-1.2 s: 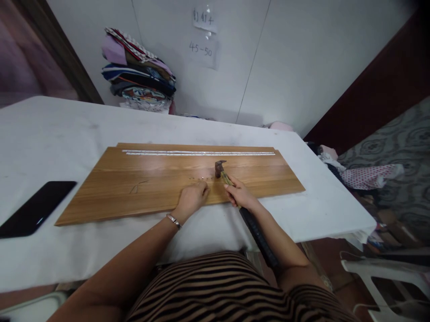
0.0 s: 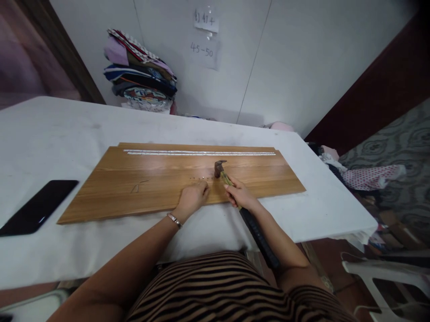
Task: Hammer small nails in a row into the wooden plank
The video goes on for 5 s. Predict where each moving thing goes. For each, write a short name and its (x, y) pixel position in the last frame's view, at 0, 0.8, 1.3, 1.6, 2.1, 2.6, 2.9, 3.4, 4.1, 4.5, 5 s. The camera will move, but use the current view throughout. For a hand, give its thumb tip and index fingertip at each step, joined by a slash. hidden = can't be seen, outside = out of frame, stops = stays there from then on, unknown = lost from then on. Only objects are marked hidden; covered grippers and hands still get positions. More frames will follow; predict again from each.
claw hammer with black grip: (240, 207) (239, 206) (224, 189) (189, 190) (176, 204) (186, 205) stops
left hand: (207, 189)/(206, 192) (207, 189)/(206, 193) (213, 162)/(215, 172) unknown
right hand: (221, 185)/(219, 176) (221, 185)/(219, 176) (211, 172)/(214, 156) (186, 177)/(199, 151) (246, 171)/(243, 167) (258, 168)/(259, 166) stops

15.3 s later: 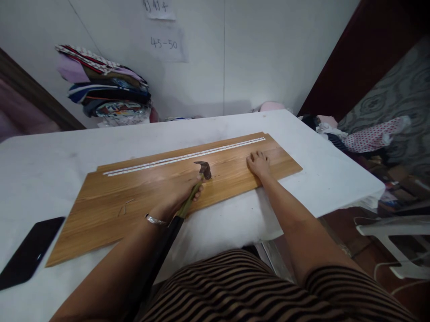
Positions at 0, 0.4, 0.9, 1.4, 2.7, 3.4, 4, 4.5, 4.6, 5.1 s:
claw hammer with black grip: (181, 215) (182, 212) (181, 211) (177, 214) (183, 212) (180, 208) (210, 184) (236, 202) (234, 205) (231, 206)
left hand: (204, 175)/(204, 181) (205, 173)/(205, 181) (202, 172)/(203, 180) (199, 174)/(201, 181) (204, 173)/(205, 181) (198, 170)/(201, 176) (200, 148)/(203, 155) (180, 176)/(181, 182) (175, 184)/(177, 185) (174, 188)/(176, 182)
right hand: (249, 157)/(250, 156) (249, 158)/(250, 156) (249, 158)/(250, 157) (250, 158)/(250, 157) (249, 158)/(250, 156) (249, 158)/(250, 156) (209, 171)/(209, 174) (217, 191)/(218, 186) (216, 195)/(218, 189) (212, 194)/(218, 190)

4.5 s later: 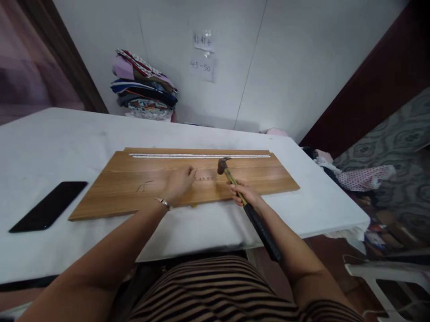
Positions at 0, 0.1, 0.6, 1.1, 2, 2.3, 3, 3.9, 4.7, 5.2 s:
left hand: (197, 170)/(196, 175) (189, 176)/(189, 178) (187, 179)/(188, 176) (188, 180)/(187, 176) (187, 175)/(185, 171) stops

